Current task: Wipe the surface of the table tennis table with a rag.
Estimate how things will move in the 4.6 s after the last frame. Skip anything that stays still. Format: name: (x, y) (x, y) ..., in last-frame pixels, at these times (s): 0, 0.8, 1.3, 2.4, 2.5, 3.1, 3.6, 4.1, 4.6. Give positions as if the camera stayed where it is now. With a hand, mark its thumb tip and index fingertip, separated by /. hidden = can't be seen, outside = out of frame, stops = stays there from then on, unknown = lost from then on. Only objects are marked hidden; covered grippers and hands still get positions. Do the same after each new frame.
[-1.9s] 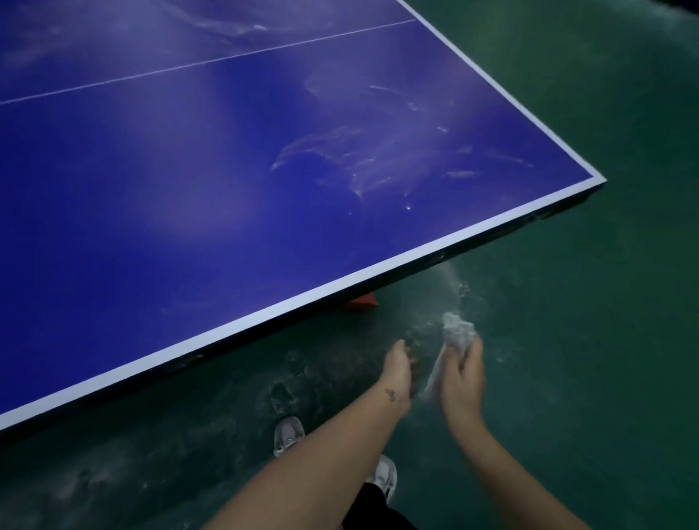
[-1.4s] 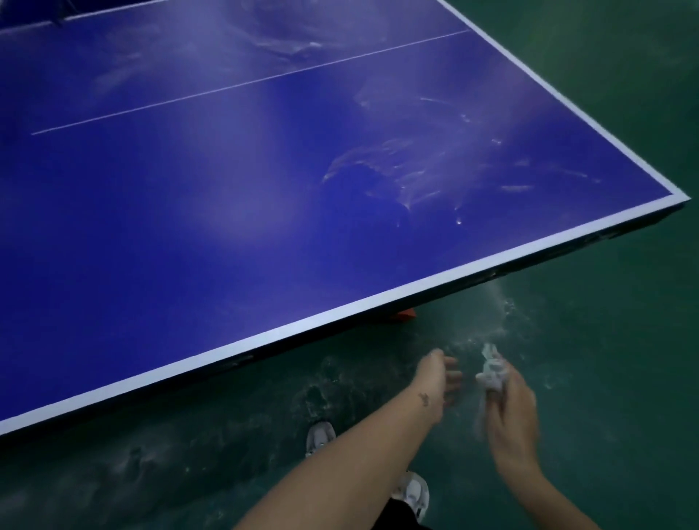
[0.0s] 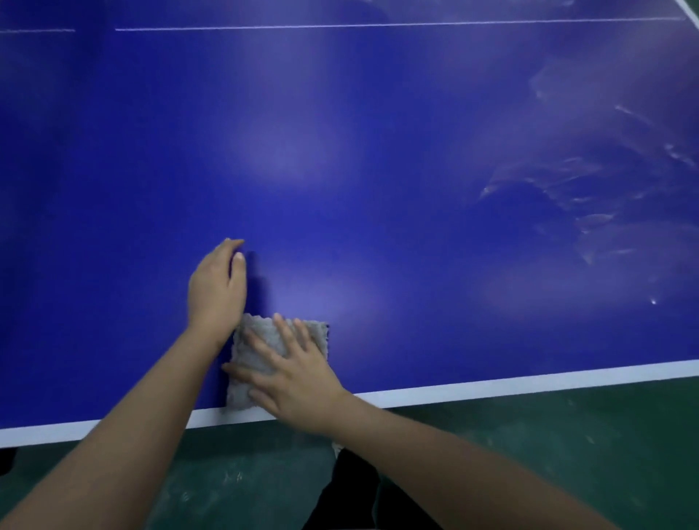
grey cleaning rag: (277, 361) (456, 228) (484, 140) (521, 127) (530, 117) (558, 220) (547, 265) (629, 267) (697, 331)
left hand: (240, 254)/(242, 241) (399, 200)/(388, 182) (435, 140)/(417, 120) (442, 138)/(414, 129) (442, 137)/(414, 128) (435, 140)/(417, 119) (470, 165)/(463, 152) (501, 212)/(496, 186) (503, 212)/(498, 184)
right hand: (267, 392)/(250, 364) (451, 231)/(439, 199) (478, 143)/(466, 115) (511, 130)/(497, 109) (517, 130)/(498, 114) (547, 231)/(523, 204) (530, 255)/(516, 231) (608, 253)/(614, 228) (662, 317)/(682, 284)

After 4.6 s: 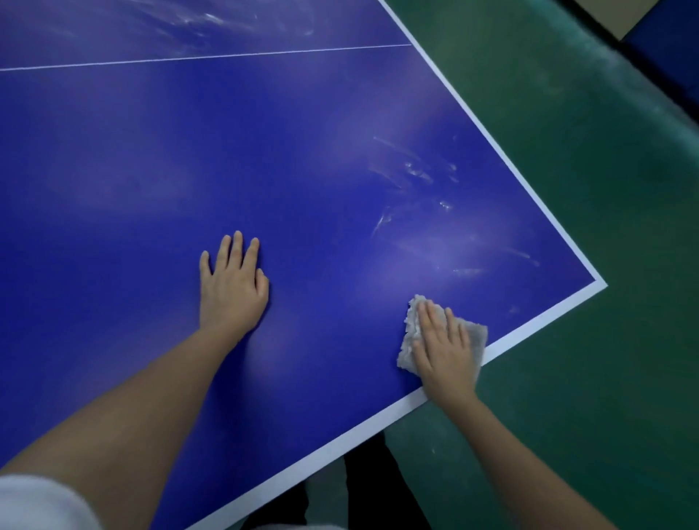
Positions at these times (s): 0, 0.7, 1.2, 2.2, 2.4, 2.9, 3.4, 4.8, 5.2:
grey cleaning rag: (442, 343) (410, 200) (387, 162) (318, 80) (393, 61) (435, 167) (459, 236) (519, 305) (512, 293)
left hand: (258, 270)/(250, 239) (301, 228)/(284, 206) (308, 171)/(291, 156) (316, 169)/(292, 162) (315, 168)/(290, 159) (314, 171)/(291, 155) (310, 170)/(290, 153) (400, 248)/(387, 224) (399, 248)/(383, 227)
right hand: (418, 336)/(425, 301) (390, 217)/(378, 194) (374, 184)/(355, 164) (305, 84)/(298, 63) (367, 58)/(367, 45) (426, 188)/(404, 166) (449, 238)/(430, 211) (497, 319)/(481, 284) (498, 295)/(486, 263)

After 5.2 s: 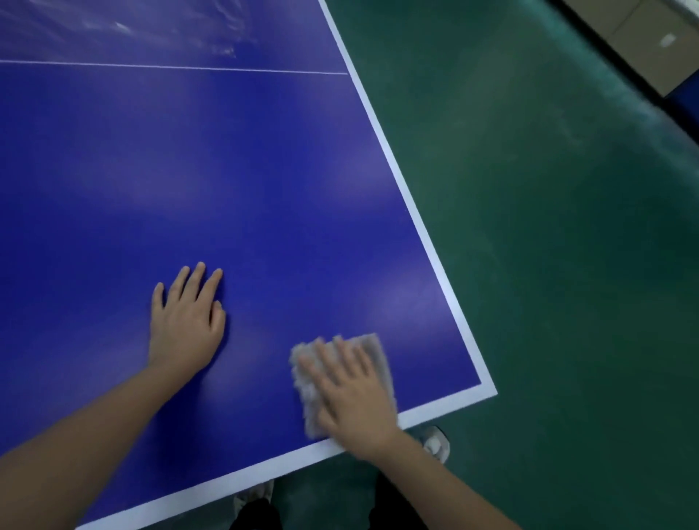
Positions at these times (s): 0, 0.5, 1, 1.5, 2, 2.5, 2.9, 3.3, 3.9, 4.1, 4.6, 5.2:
grey cleaning rag: (344, 384) (410, 297) (398, 209) (374, 176) (338, 105) (312, 63) (258, 46) (221, 53) (127, 47) outside (16, 3) outside
left hand: (214, 302)/(210, 273) (336, 301)/(318, 287) (342, 303)/(323, 284) (340, 284)/(316, 283) (328, 151)/(309, 144) (306, 91)/(283, 87) (270, 74)/(248, 85) (183, 79)/(155, 81) (181, 71)/(157, 86) (181, 71)/(156, 83) (180, 74)/(155, 85) (180, 69)/(153, 84)
right hand: (324, 383)/(324, 337) (395, 308)/(374, 280) (383, 224)/(365, 197) (369, 200)/(341, 182) (331, 120)/(307, 103) (319, 72)/(293, 74) (262, 57)/(235, 55) (241, 61)/(216, 71) (147, 58)/(115, 62) outside (24, 26)/outside outside

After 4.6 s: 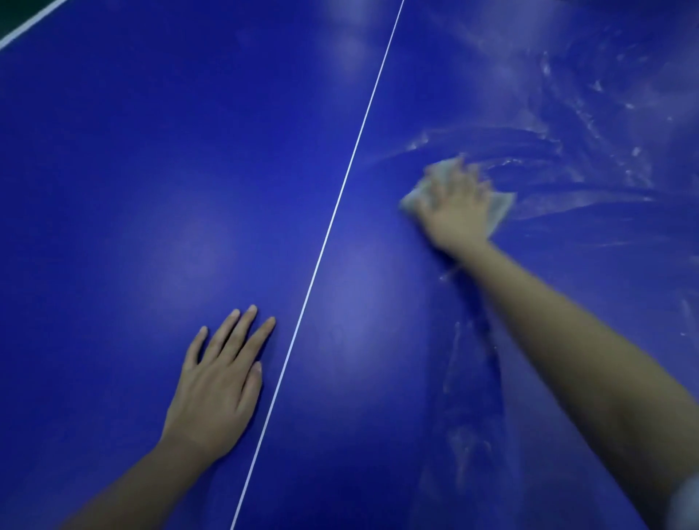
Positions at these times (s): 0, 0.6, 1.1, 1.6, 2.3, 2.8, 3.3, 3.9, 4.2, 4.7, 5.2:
grey cleaning rag: (458, 201) (540, 294) outside outside outside outside outside outside outside outside (464, 525)
left hand: (254, 360)/(265, 319) (255, 361)/(266, 317) (255, 356)/(265, 315) outside/(290, 467) outside/(289, 481) outside/(291, 482) outside/(289, 482) outside/(289, 483) outside/(286, 483) outside/(288, 484) (248, 529)/(287, 481)
right hand: (414, 204)/(426, 171) (489, 293)/(501, 256) outside outside outside outside outside outside outside outside outside/(401, 472)

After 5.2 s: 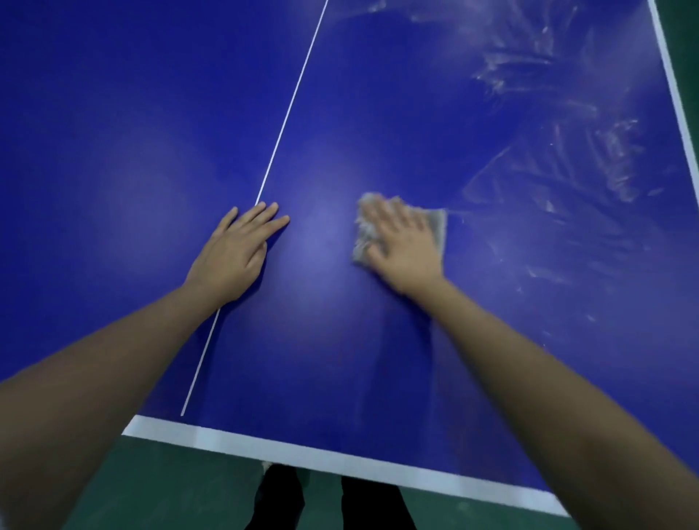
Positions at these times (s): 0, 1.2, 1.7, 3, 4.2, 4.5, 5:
grey cleaning rag: (400, 235) (490, 160) (435, 121) (509, 331) (383, 443) (559, 462) (532, 433)
left hand: (256, 238)/(282, 212) (390, 174)/(382, 146) (394, 169)/(379, 149) (393, 186)/(388, 161) (404, 308)/(416, 274) (407, 311)/(419, 276) (407, 315)/(414, 283)
right hand: (364, 252)/(360, 211) (467, 175)/(449, 151) (413, 120)/(421, 88) (497, 347)/(470, 308) (356, 467)/(345, 409) (517, 455)/(516, 401) (503, 452)/(485, 394)

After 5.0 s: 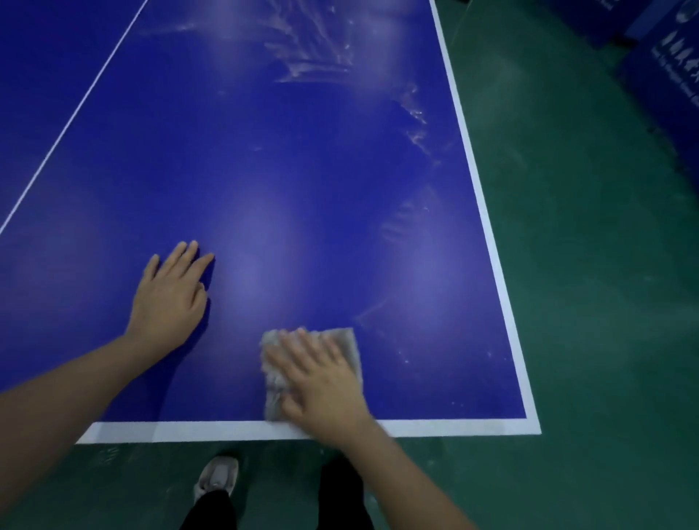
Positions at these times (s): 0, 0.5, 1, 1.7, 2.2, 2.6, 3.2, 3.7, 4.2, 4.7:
grey cleaning rag: (312, 374) (388, 390) (516, 357) (496, 367) (481, 348) (402, 216) (444, 225) (450, 252) (416, 101) (415, 126)
left hand: (193, 286)/(202, 256) (325, 278)/(313, 249) (328, 276)/(315, 246) (327, 275)/(315, 246) (351, 290)/(323, 273) (355, 295)/(329, 277) (357, 295)/(329, 280) (359, 297)/(326, 287) (343, 272)/(313, 266) (348, 156)/(323, 163)
right hand: (281, 395)/(270, 347) (368, 401)/(351, 354) (492, 346)/(496, 313) (470, 373)/(467, 330) (483, 368)/(449, 352) (394, 241)/(372, 216) (448, 249)/(415, 237) (457, 265)/(424, 266) (409, 110)/(388, 100) (432, 135)/(412, 150)

